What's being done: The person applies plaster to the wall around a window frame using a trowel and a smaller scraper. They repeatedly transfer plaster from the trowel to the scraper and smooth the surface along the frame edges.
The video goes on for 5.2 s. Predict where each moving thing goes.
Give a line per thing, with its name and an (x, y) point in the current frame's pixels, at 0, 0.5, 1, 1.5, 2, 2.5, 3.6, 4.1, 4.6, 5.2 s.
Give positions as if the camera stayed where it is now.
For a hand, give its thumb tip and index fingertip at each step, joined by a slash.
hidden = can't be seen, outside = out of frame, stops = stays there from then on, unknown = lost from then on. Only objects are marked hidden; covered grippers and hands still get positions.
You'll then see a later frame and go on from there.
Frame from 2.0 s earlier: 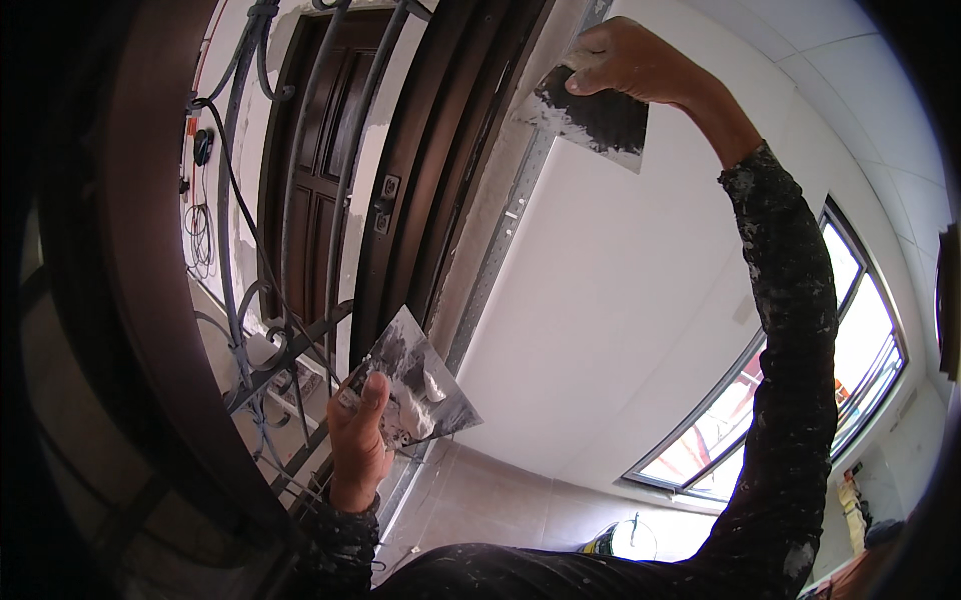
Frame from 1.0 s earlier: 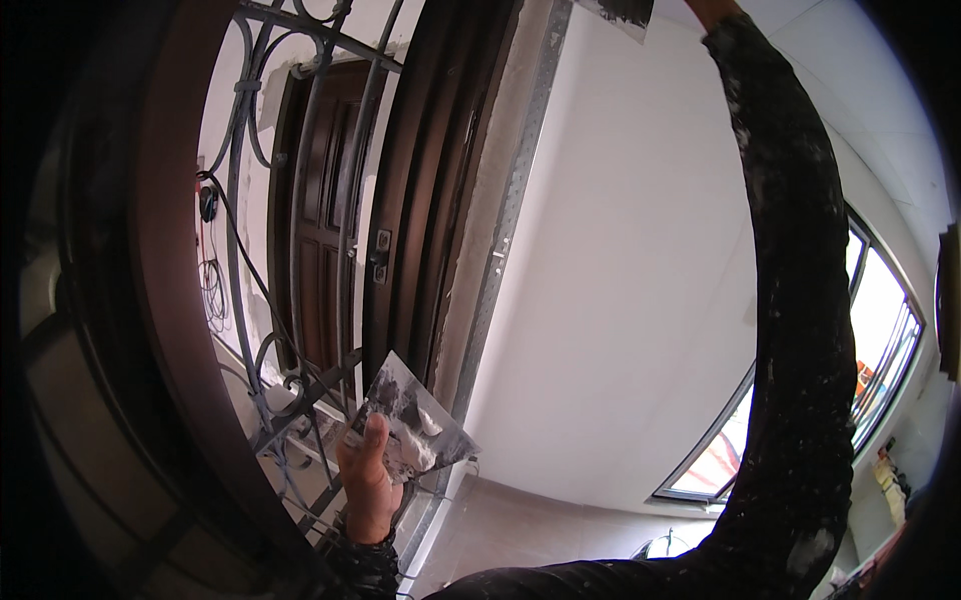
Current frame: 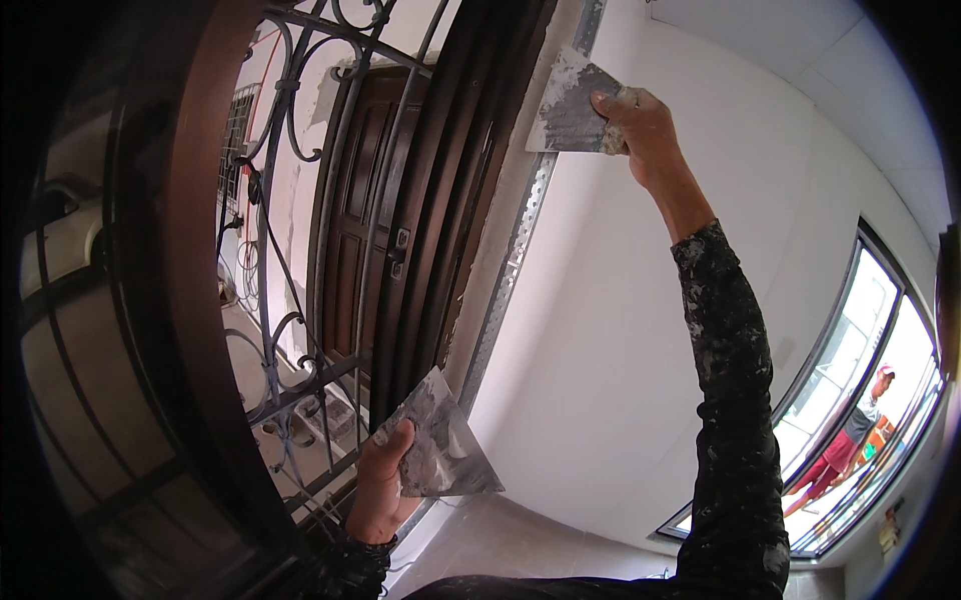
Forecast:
flat metal plate loaded with plaster: (435, 442) (430, 442) (437, 440) (436, 439) (447, 445) (444, 445) (430, 452) (431, 450) (448, 462) (429, 440)
dark metal scraper with plaster-coated edge: (578, 108) (626, 156) (587, 117) (651, 9) (578, 94) (567, 104) (619, 71) (665, 25) (513, 448) (523, 211)
left hand: (408, 424)/(428, 407) (402, 423)/(428, 409) (409, 420)/(436, 406) (407, 418)/(433, 406) (414, 421)/(440, 405) (414, 424)/(439, 406) (401, 428)/(432, 415) (405, 428)/(430, 413) (417, 442)/(440, 426) (400, 421)/(418, 407)
right hand: (596, 92)/(605, 102) (635, 127)/(646, 134) (567, 92)/(583, 73) outside (598, 74)/(613, 85) (583, 92)/(596, 101) (601, 44)/(612, 28) outside (499, 418)/(521, 415) (520, 188)/(538, 180)

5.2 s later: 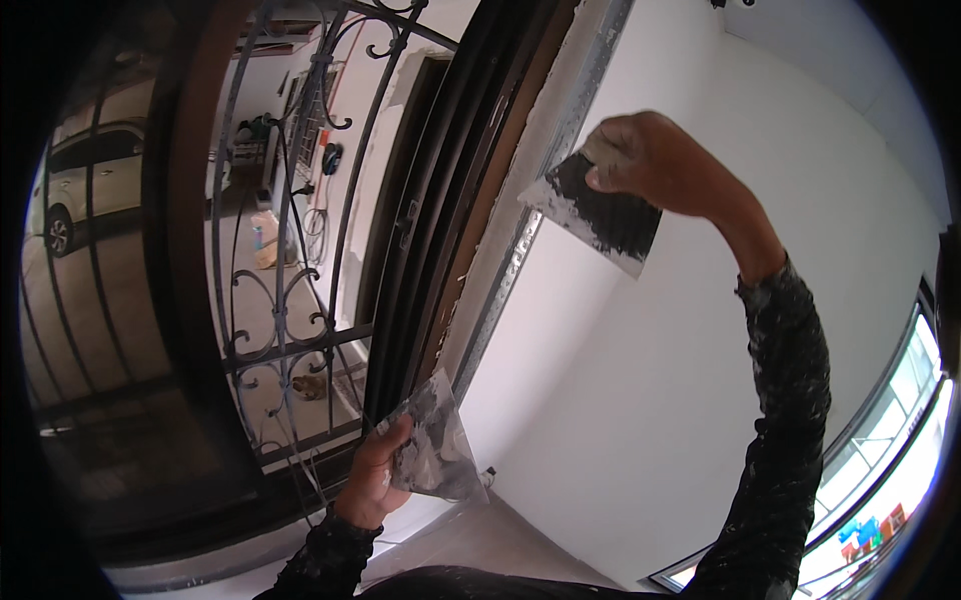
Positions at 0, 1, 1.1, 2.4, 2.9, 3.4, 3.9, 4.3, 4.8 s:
flat metal plate loaded with plaster: (432, 446) (421, 436) (419, 436) (455, 489) (472, 510) (475, 470) (456, 419) (456, 494) (507, 457)
dark metal scraper with plaster-coated edge: (596, 207) (662, 43) (671, 21) (519, 473) (518, 521) (537, 529) (517, 512) (519, 503) (610, 500)
left hand: (404, 418)/(431, 405) (404, 409)/(434, 404) (401, 407)/(432, 401) (441, 460)/(458, 452) (461, 494)/(474, 481) (476, 487)/(464, 457) (434, 472)/(417, 431) (421, 524)/(459, 469) (477, 441)/(495, 418)
right hand: (598, 178)/(619, 173) (643, 19)/outside outside (535, 441)/(518, 442) (526, 512)/(519, 515) (551, 527)/(540, 521) (527, 522)/(540, 513) (543, 522)/(552, 519) (654, 477)/(638, 468)

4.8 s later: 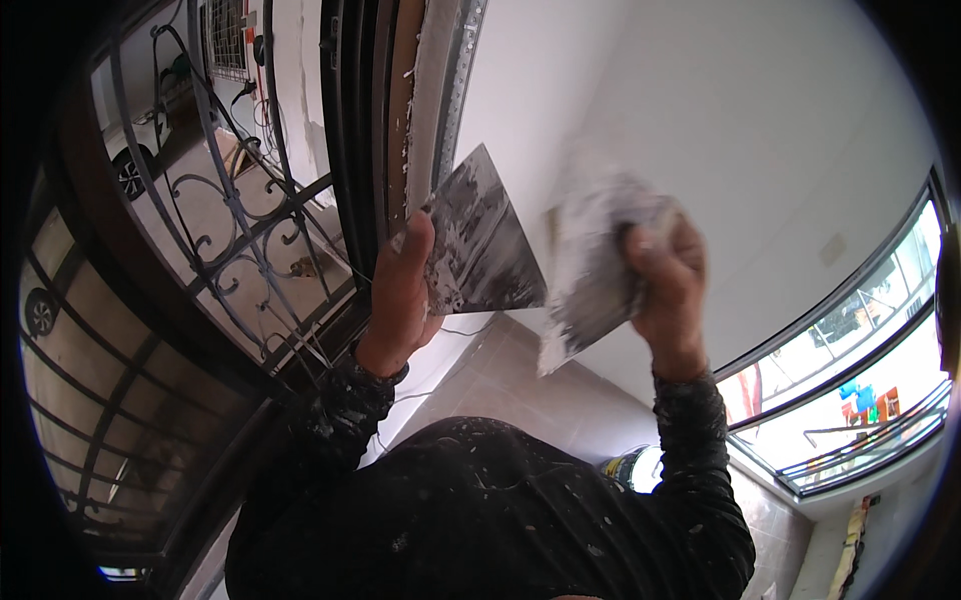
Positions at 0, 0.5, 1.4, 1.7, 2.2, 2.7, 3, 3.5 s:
flat metal plate loaded with plaster: (475, 244) (473, 282) (406, 247) (353, 248) (324, 270) (331, 274) (335, 278) (335, 288)
dark metal scraper with plaster-coated edge: (598, 270) (583, 300) (490, 286) (410, 258) (456, 105) (448, 91) (490, 115) (480, 93)
left hand: (430, 229)/(455, 207) (435, 249)/(470, 237) (375, 239)/(400, 221) (330, 253)/(356, 248) (295, 268)/(316, 257) (301, 273)/(323, 272) (310, 280)/(323, 274) (312, 282)/(334, 293)
right hand: (645, 233)/(625, 227) (597, 286)/(589, 291) (502, 294)/(520, 280) (430, 258)/(446, 244) (470, 91)/(484, 101) (461, 75)/(475, 86) (507, 100)/(518, 115) (460, 73)/(485, 47)

